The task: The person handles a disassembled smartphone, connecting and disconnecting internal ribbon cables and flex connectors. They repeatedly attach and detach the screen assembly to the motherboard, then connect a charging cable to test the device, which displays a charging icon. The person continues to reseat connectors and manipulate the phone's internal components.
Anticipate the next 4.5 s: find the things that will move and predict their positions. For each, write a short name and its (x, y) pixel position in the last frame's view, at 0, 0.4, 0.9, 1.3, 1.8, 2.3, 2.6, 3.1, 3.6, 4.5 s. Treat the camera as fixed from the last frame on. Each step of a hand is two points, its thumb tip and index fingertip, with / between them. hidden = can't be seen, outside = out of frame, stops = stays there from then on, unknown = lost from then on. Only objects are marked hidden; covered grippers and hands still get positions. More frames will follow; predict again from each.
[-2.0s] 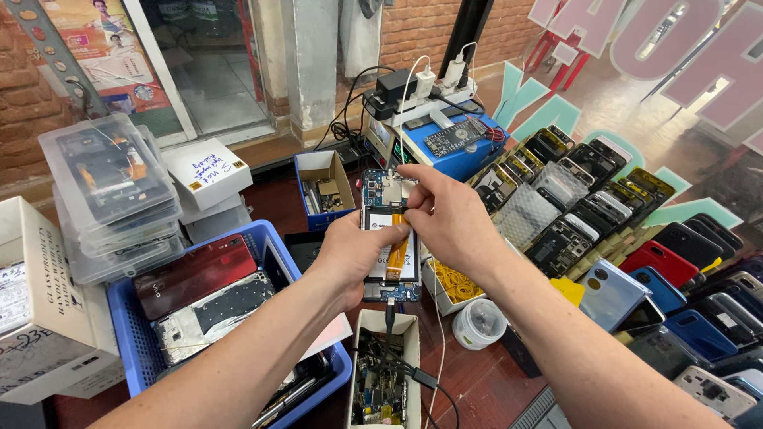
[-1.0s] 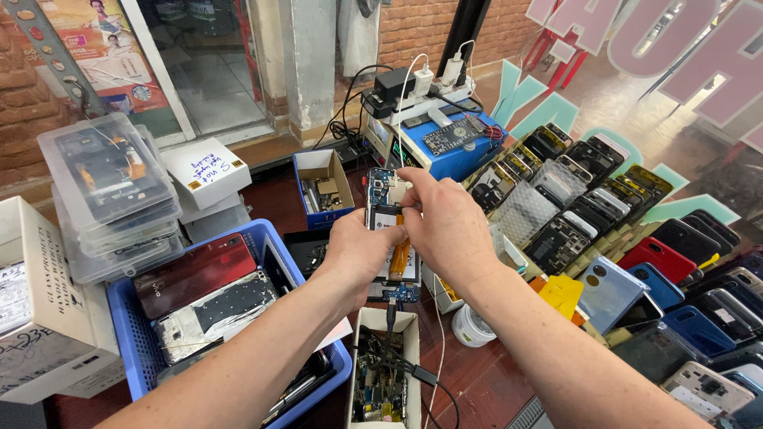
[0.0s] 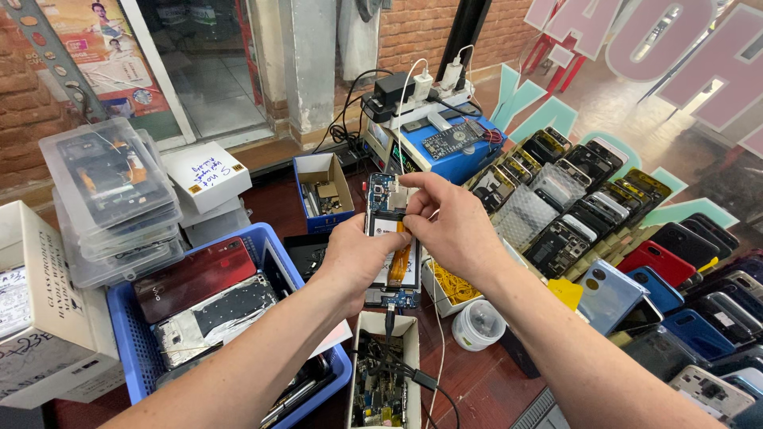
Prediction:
right hand: (412, 221)/(403, 181) (418, 209)/(420, 175) (423, 214)/(425, 177) (421, 215)/(424, 178) (419, 206)/(429, 180) (417, 209)/(427, 179) (416, 212)/(422, 178) (419, 211)/(428, 174) (422, 207)/(430, 176) (415, 214)/(428, 174)

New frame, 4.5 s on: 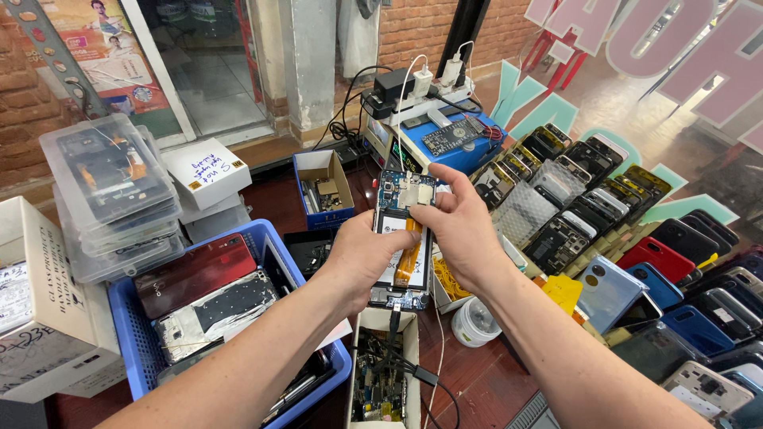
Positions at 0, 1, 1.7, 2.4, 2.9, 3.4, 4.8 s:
left hand: (417, 239)/(416, 230) (409, 235)/(408, 226) (379, 213)/(397, 220) (382, 210)/(398, 220) (376, 207)/(398, 218) (377, 211)/(399, 221) (387, 215)/(403, 224)
right hand: (414, 210)/(427, 170) (424, 208)/(418, 200) (410, 217)/(405, 207) (415, 213)/(411, 209) (416, 216)/(414, 220) (416, 213)/(414, 218) (424, 211)/(425, 208)

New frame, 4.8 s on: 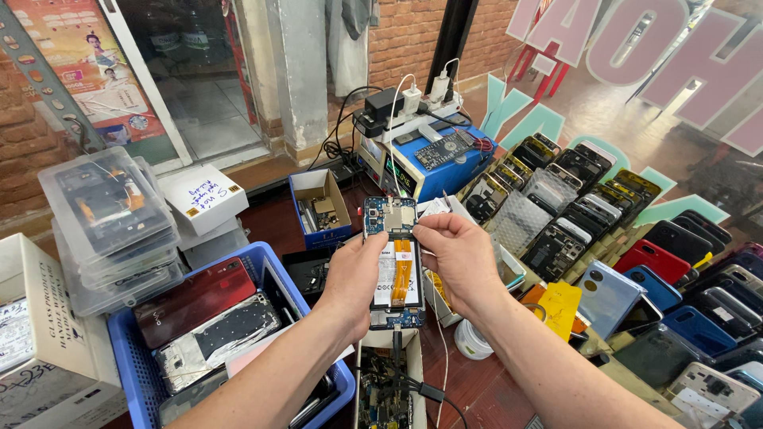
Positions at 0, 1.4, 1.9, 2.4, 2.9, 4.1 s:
disassembled smartphone: (393, 262) (390, 262) (387, 263) (386, 259) (391, 233) (396, 232)
left hand: (382, 234)/(398, 242) (394, 232)/(400, 239) (392, 237)/(397, 246) (386, 239)/(397, 243) (356, 215)/(383, 213) (372, 196)/(386, 200)
right hand: (418, 228)/(419, 225) (410, 228)/(416, 206) (412, 234)/(407, 224) (404, 233)/(404, 224) (409, 232)/(395, 237) (395, 253)/(402, 245)

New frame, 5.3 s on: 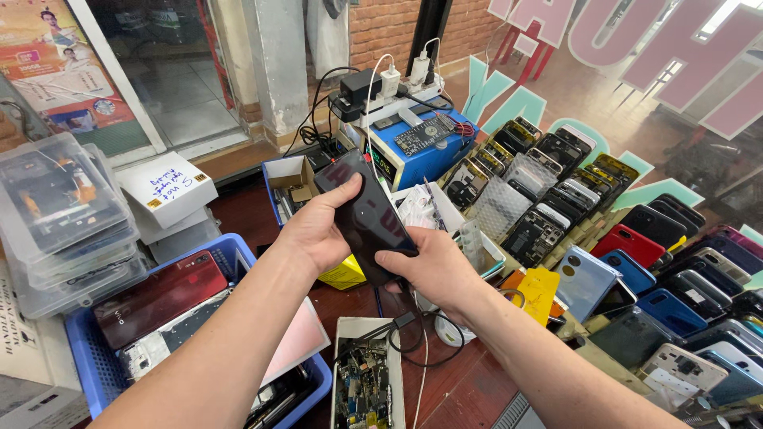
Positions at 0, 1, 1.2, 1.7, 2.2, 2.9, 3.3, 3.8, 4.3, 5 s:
disassembled smartphone: (366, 218) (331, 223) (331, 224) (320, 218) (325, 216) (342, 237) (342, 237) (344, 237) (346, 239) (352, 242)
left hand: (355, 178)/(366, 181) (319, 184)/(333, 182) (318, 184)/(333, 183) (298, 185)/(323, 179) (304, 188)/(323, 181) (325, 192)/(351, 197) (326, 194)/(352, 199) (330, 196)/(358, 200) (334, 196)/(353, 198) (342, 198)/(365, 201)
right hand: (378, 258)/(375, 256) (350, 264)/(348, 262) (352, 261)/(348, 258) (344, 259)/(355, 245) (337, 261)/(362, 260) (358, 212)/(359, 221) (358, 214)/(361, 222) (362, 215)/(363, 222) (367, 218)/(365, 224) (373, 218)/(373, 225)

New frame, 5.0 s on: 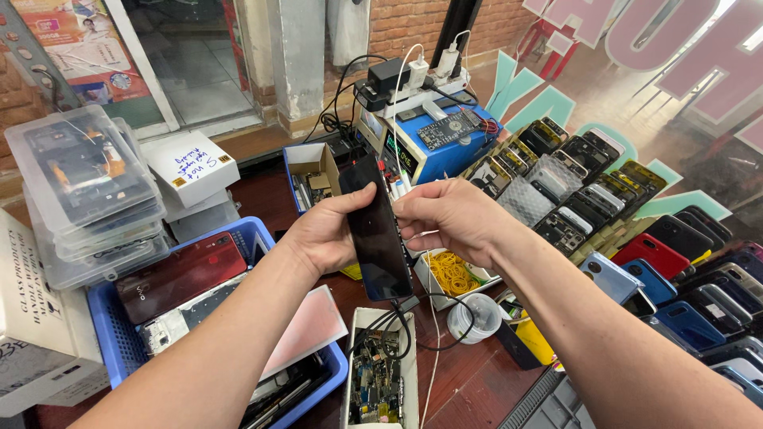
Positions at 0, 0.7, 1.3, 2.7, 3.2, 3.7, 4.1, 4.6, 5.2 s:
left hand: (369, 185)/(391, 189) (382, 181)/(391, 189) (383, 178)/(391, 186) (351, 172)/(381, 180) (358, 181)/(382, 188) (360, 184)/(384, 194) stops
right hand: (399, 207)/(398, 213) (408, 214)/(406, 198) (405, 213)/(406, 201) (383, 217)/(382, 200) (398, 204)/(393, 212) (392, 208)/(393, 215) stops

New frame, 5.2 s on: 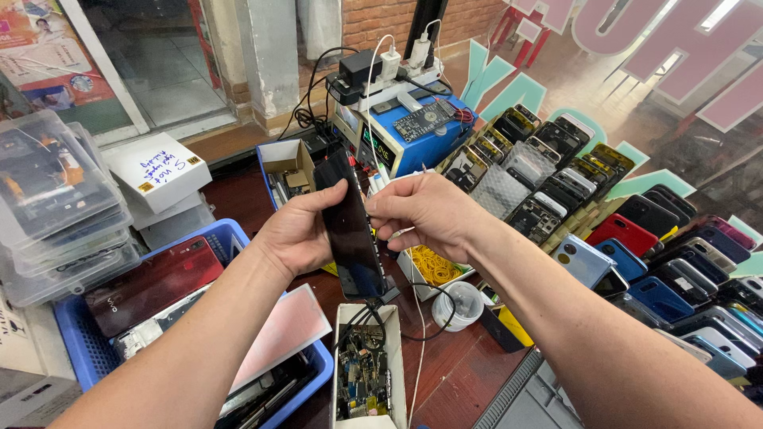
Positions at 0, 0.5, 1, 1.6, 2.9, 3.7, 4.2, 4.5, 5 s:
left hand: (340, 181)/(358, 185) (344, 182)/(369, 191) (346, 180)/(370, 188) (347, 179)/(371, 190) stops

